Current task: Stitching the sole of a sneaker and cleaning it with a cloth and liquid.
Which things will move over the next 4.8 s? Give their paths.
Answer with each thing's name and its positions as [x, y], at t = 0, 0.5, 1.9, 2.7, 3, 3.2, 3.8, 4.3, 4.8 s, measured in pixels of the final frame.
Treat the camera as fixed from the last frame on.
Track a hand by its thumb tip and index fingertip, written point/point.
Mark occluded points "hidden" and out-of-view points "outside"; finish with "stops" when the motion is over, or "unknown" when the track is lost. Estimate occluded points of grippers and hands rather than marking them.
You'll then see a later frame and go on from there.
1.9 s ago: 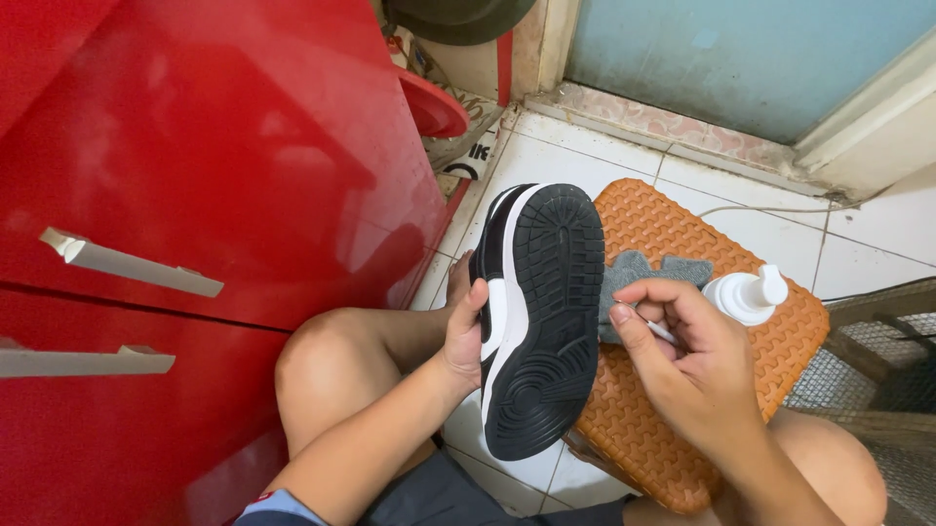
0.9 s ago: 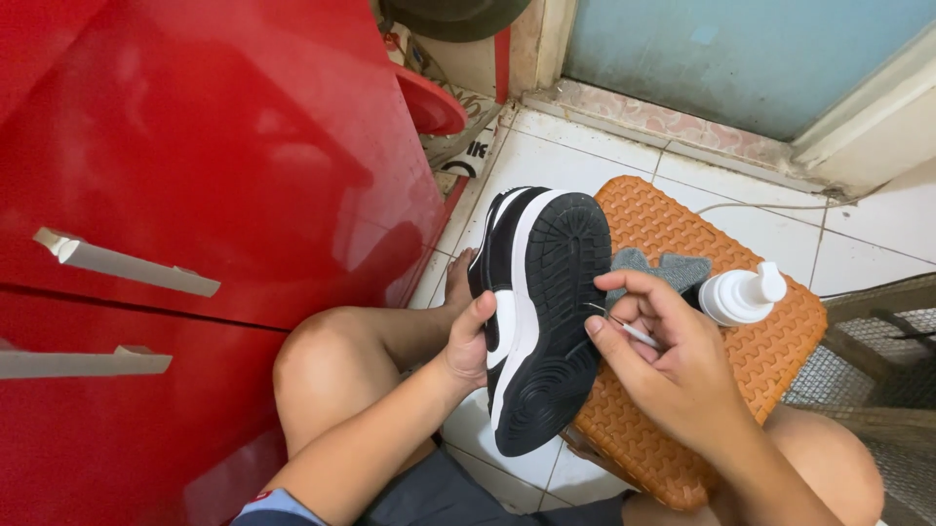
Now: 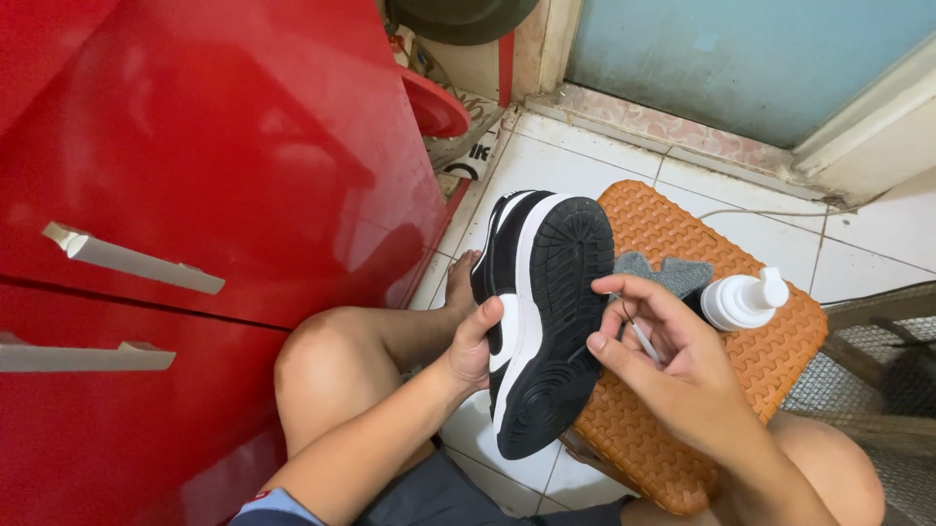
thin metal hook tool: [641, 338] [637, 337] [615, 335] [615, 336] [616, 340] [621, 341] [629, 335] stops
left hand: [496, 305]/[499, 253] [494, 304]/[514, 260] [485, 286]/[514, 259] [487, 287]/[515, 258] [487, 288]/[520, 263] [483, 287]/[508, 256] [483, 286]/[503, 253] [493, 299]/[507, 256] [489, 297]/[491, 253]
right hand: [598, 350]/[595, 289] [599, 361]/[588, 288] [582, 334]/[585, 268] [581, 336]/[584, 274] [581, 338]/[579, 279] [585, 337]/[583, 301] [590, 332]/[600, 283] [590, 353]/[594, 287] [594, 364]/[588, 285]

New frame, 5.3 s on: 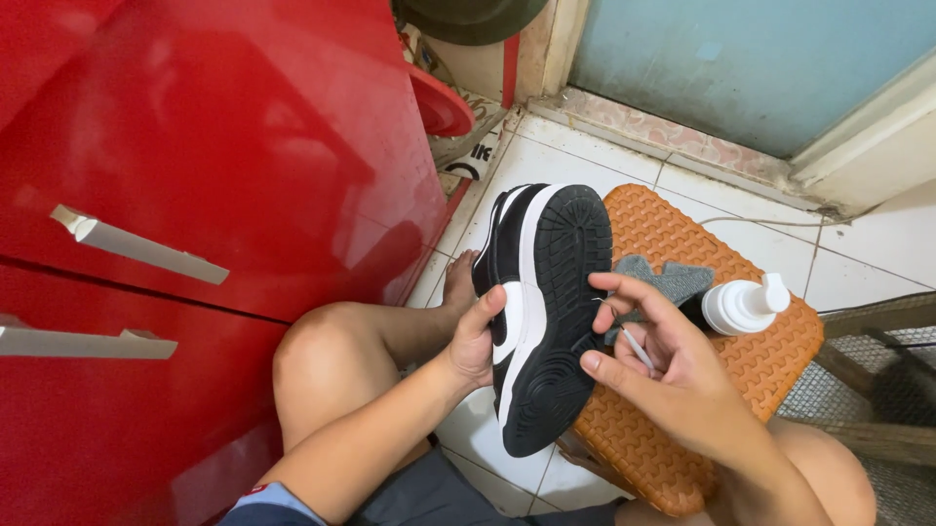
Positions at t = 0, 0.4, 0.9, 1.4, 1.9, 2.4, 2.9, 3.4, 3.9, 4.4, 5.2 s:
black and white sneaker: [544, 317] [543, 315] [546, 316] [547, 315] [548, 317] [549, 317] [547, 315] [529, 315] [511, 290] [522, 291] [526, 292]
thin metal hook tool: [632, 342] [632, 341] [630, 338] [629, 336] [630, 336] [630, 336] [629, 335] [658, 318] [633, 338] [613, 344] [605, 347]
left hand: [497, 291]/[520, 259] [493, 290]/[505, 253] [504, 296]/[541, 288] [505, 294]/[541, 291] [507, 295]/[543, 292] [506, 294]/[542, 292] [505, 288]/[540, 282] [468, 282]/[524, 273] [441, 243]/[517, 240] [457, 246]/[525, 242] [464, 249]/[524, 246]
right hand: [591, 371]/[592, 281] [591, 369]/[606, 271] [592, 368]/[599, 274] [591, 372]/[596, 280] [594, 371]/[603, 271] [593, 370]/[600, 271] [588, 369]/[596, 271] [638, 325]/[633, 326] [601, 335]/[599, 313] [581, 344]/[579, 323] [576, 346]/[574, 322]

